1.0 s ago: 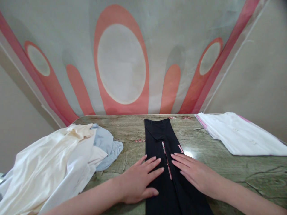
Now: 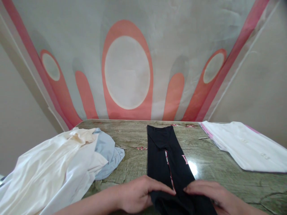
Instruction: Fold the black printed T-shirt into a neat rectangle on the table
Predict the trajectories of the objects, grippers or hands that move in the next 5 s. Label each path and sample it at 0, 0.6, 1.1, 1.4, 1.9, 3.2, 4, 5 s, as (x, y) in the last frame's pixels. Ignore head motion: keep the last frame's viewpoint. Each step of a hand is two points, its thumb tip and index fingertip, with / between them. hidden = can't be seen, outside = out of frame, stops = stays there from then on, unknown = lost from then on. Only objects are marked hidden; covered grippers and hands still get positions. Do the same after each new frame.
black printed T-shirt: (170, 167) (164, 141) (163, 140) (164, 140) (163, 139) (163, 135) (163, 134) (165, 137)
left hand: (162, 200)/(178, 197) (154, 126)/(156, 127) (151, 129)/(153, 126) (151, 128)/(153, 125) (151, 127)/(148, 120) (175, 146)/(176, 138) (177, 149)/(176, 140) (171, 159)/(178, 144)
right hand: (201, 202)/(186, 193) (171, 129)/(168, 127) (172, 130)/(170, 131) (170, 130)/(168, 130) (172, 127)/(169, 126) (182, 149)/(180, 138) (182, 152)/(178, 148) (182, 156)/(179, 151)

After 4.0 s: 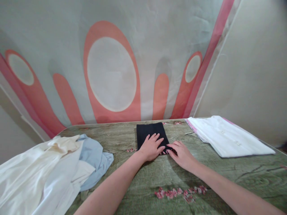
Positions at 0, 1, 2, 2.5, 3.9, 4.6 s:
left hand: (165, 148)/(165, 139) (160, 158)/(166, 143) (153, 159)/(153, 143) (147, 156)/(150, 148) (153, 160)/(155, 150) unknown
right hand: (170, 150)/(167, 147) (170, 154)/(167, 149) (172, 133)/(172, 133) (171, 134)/(171, 132) (172, 135)/(170, 132) (170, 134)/(167, 131)

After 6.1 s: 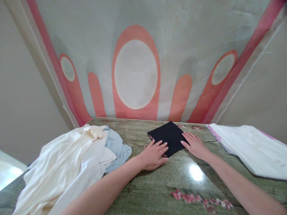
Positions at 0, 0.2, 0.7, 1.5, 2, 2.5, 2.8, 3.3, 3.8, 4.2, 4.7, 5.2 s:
black printed T-shirt: (170, 137) (170, 139) (170, 141) (182, 148) (180, 149) (180, 149) (181, 148) (178, 148) (177, 149) (173, 144) (173, 137) (180, 135)
left hand: (168, 160)/(170, 149) (161, 148)/(161, 140) (152, 138)/(152, 135) (178, 176)/(184, 171) (158, 136)/(157, 134) (164, 133)/(161, 134) (161, 132)/(161, 131) (157, 130)/(157, 128) (159, 132)/(154, 128) (158, 130)/(156, 125) (162, 124)/(159, 120) (169, 129)/(170, 125)
right hand: (182, 143)/(182, 134) (182, 143)/(182, 134) (181, 144)/(184, 138) (190, 139)/(190, 135) (185, 140)/(185, 137) (186, 140)/(185, 138) (188, 140)/(189, 137) (187, 142)/(187, 137) (187, 134)/(189, 130) (180, 131)/(182, 127) (180, 123)/(181, 124) (212, 136)/(208, 134)

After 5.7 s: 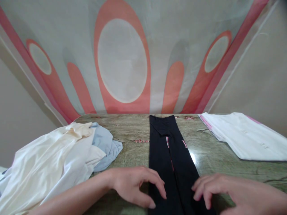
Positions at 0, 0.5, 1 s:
left hand: (156, 201)/(170, 197) (159, 134)/(160, 127) (159, 129)/(158, 122)
right hand: outside/(209, 210) (167, 132)/(168, 124) (165, 126)/(166, 120)

